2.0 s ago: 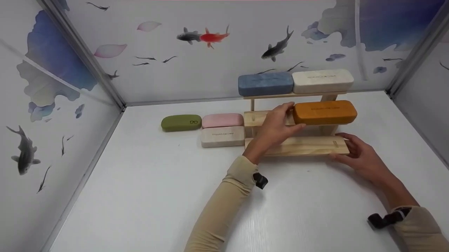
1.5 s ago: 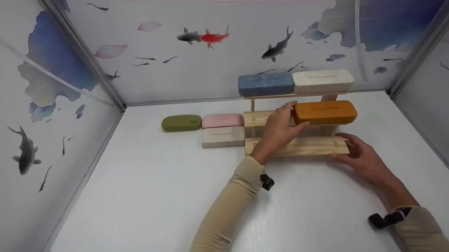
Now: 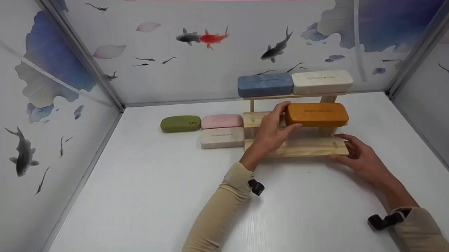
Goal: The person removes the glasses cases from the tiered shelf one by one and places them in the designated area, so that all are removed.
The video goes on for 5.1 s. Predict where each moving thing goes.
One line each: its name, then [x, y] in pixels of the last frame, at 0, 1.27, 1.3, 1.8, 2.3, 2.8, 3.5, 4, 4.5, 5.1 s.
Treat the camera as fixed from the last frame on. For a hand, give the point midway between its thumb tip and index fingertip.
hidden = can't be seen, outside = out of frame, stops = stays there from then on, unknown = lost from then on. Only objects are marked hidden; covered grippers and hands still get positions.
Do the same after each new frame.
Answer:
orange glasses case: [317, 114] [286, 117] [285, 117] [266, 114] [246, 112] [228, 114] [209, 117] [202, 119] [195, 122] [188, 126]
left hand: [299, 115] [267, 118] [266, 118] [246, 116] [226, 115] [210, 118] [193, 122] [187, 123] [181, 125] [174, 128]

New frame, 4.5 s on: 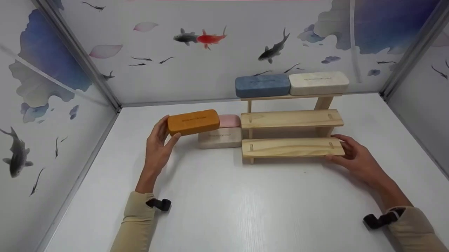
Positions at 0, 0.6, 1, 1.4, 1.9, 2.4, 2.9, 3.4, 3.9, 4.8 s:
orange glasses case: [193, 122] [185, 126] [178, 129] [174, 133] [173, 137] [175, 139] stops
left hand: [179, 125] [171, 128] [164, 131] [160, 133] [158, 136] [160, 140] [162, 138] [181, 123] [196, 116] [228, 100]

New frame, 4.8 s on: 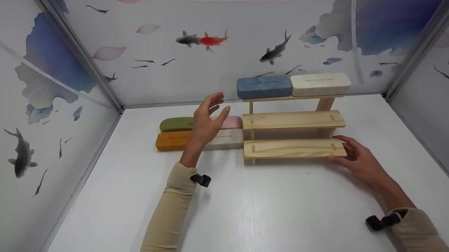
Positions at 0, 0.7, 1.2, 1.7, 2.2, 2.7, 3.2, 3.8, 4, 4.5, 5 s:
blue glasses case: [264, 87] [264, 87] [264, 87] [264, 87] [264, 87] [262, 88] [258, 90] [250, 96] [246, 98] [238, 101] [228, 105]
left hand: [230, 102] [244, 92] [245, 91] [247, 90] [249, 89] [248, 90] [243, 93] [234, 99] [230, 101] [222, 104] [211, 109]

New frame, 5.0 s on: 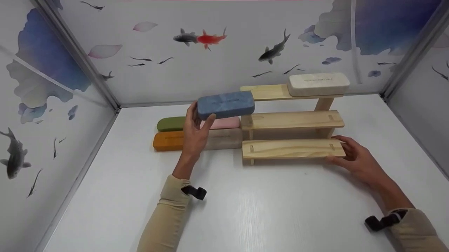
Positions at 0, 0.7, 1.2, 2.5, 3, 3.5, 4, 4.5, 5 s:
blue glasses case: [226, 105] [216, 117] [215, 125] [215, 142] [216, 149] [218, 154] stops
left hand: [209, 109] [200, 118] [199, 125] [202, 138] [205, 143] [206, 151] [207, 159] stops

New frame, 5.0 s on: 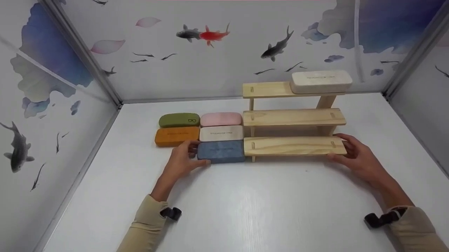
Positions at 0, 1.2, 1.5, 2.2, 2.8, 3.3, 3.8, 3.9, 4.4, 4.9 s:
left hand: [209, 152] [231, 108] [244, 97] [263, 91] [276, 88] [283, 86] [295, 84] [298, 84] [301, 82] [303, 82]

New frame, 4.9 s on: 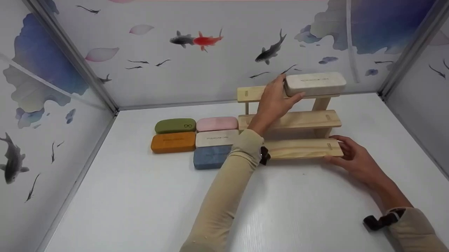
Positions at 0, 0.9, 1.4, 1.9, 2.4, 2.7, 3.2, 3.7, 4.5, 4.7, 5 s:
white glasses case: [316, 84] [315, 85] [312, 86] [298, 90] [279, 98] [270, 106] [252, 115] [234, 121] [214, 127] [212, 128] [210, 131]
left hand: [296, 85] [298, 87] [296, 92] [283, 93] [261, 102] [250, 111] [233, 120] [217, 125] [198, 131] [197, 132] [194, 134]

